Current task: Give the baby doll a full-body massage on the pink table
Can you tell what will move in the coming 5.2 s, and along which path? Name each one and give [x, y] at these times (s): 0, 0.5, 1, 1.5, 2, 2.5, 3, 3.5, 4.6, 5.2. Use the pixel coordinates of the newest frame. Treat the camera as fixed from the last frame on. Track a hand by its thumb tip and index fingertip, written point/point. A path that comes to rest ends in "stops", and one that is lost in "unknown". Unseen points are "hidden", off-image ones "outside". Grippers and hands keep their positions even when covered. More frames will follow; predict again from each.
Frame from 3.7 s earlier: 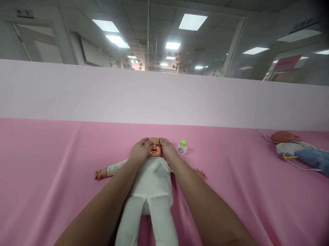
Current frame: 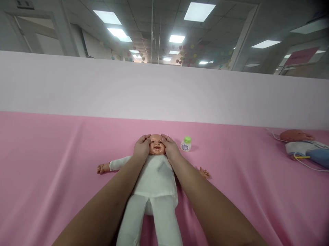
left hand: [151, 139]/[152, 136] [150, 141]/[151, 136] [155, 140]/[152, 137] [150, 141]/[151, 136] [155, 140]/[151, 137] [151, 139]/[151, 137] [152, 139]/[151, 136] [154, 139]/[152, 137] [158, 144]/[151, 133] [156, 145]/[149, 134]
right hand: [161, 138]/[161, 134] [161, 140]/[162, 135] [158, 138]/[161, 135] [162, 141]/[162, 134] [158, 141]/[160, 134] [161, 137]/[160, 134] [160, 140]/[160, 134] [159, 138]/[160, 135] [158, 146]/[164, 133] [157, 147]/[162, 132]

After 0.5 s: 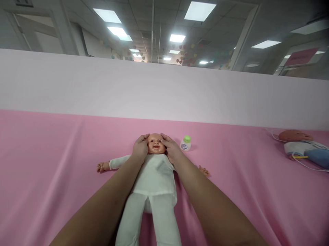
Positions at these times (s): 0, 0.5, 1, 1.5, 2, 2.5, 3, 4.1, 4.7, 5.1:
left hand: [149, 140]/[150, 135] [155, 139]/[151, 136] [149, 140]/[150, 135] [154, 140]/[150, 136] [150, 138]/[151, 136] [152, 139]/[151, 135] [154, 139]/[151, 137] [157, 143]/[150, 133] [155, 145]/[149, 133] [149, 139]/[149, 136]
right hand: [160, 140]/[161, 134] [158, 138]/[160, 135] [161, 140]/[161, 134] [158, 140]/[159, 134] [161, 137]/[159, 134] [160, 139]/[160, 133] [158, 137]/[159, 134] [157, 145]/[164, 132] [156, 146]/[161, 132] [161, 141]/[160, 134]

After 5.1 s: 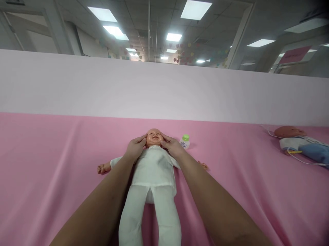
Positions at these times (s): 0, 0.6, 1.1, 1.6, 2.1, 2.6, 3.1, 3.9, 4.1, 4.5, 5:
left hand: [148, 138]/[148, 135] [148, 137]/[149, 135] [154, 144]/[147, 134] [149, 139]/[148, 135] [153, 142]/[146, 134] [150, 141]/[146, 134] [146, 137]/[147, 135] [151, 141]/[146, 134] [149, 140]/[147, 134] [146, 138]/[146, 134] [153, 143]/[146, 134]
right hand: [160, 140]/[159, 133] [163, 137]/[160, 134] [155, 144]/[160, 133] [161, 138]/[160, 134] [156, 142]/[159, 134] [158, 141]/[159, 133] [161, 136]/[159, 134] [157, 142]/[159, 134] [160, 138]/[159, 134] [161, 137]/[159, 133] [155, 144]/[159, 133]

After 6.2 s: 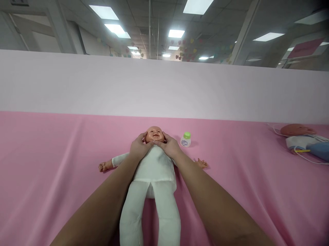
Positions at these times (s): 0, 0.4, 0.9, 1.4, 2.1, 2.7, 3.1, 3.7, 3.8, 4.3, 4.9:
left hand: [154, 141]/[147, 132] [150, 138]/[146, 133] [146, 136]/[148, 132] [154, 142]/[147, 133] [147, 136]/[148, 133] [145, 136]/[147, 133] [145, 136]/[148, 133] [162, 127]/[164, 130] [169, 127]/[171, 132] [186, 131]/[191, 139] [161, 131]/[169, 139]
right hand: [155, 142]/[161, 131] [159, 138]/[161, 131] [163, 134]/[160, 133] [156, 141]/[160, 132] [162, 135]/[160, 132] [163, 134]/[160, 133] [165, 133]/[162, 137] [195, 138]/[193, 132] [192, 140]/[190, 131] [185, 147]/[184, 131] [176, 155]/[172, 132]

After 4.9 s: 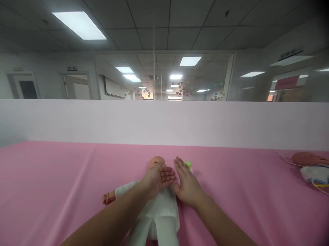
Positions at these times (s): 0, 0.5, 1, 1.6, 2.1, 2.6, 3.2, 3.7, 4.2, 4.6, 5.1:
left hand: [164, 160]/[172, 169] [136, 168]/[151, 171] [140, 170]/[159, 172] [135, 168]/[153, 169] [131, 166]/[147, 166] [146, 170]/[162, 171] [152, 198]/[155, 181] [157, 195]/[156, 181] outside/[176, 213] [165, 201]/[167, 185] [154, 190]/[155, 180]
right hand: [179, 186]/[174, 162] [139, 224]/[142, 185] [134, 226]/[140, 185] outside/[136, 191] outside/[138, 193] [136, 229]/[144, 182] [160, 245]/[148, 226] [167, 197]/[167, 181] [170, 198]/[169, 181] [171, 201]/[169, 182] [167, 217]/[160, 197]

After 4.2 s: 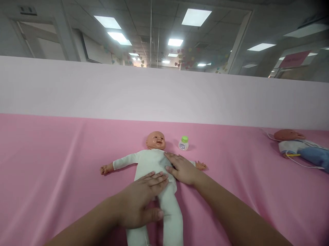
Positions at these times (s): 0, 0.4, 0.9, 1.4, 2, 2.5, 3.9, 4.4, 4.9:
left hand: [165, 216]/[174, 182] [162, 172]/[163, 157] [150, 162]/[151, 154] [152, 166]/[153, 155] [153, 166]/[152, 153] [168, 179]/[174, 167] [149, 161]/[148, 152] [153, 165]/[152, 153] [171, 181]/[177, 172]
right hand: [166, 168]/[164, 154] [166, 171]/[164, 155] [164, 185]/[157, 168] [156, 175]/[154, 157] [167, 170]/[171, 156] [168, 170]/[171, 156] [154, 168]/[155, 153] [166, 165]/[171, 157] [167, 165]/[171, 158]

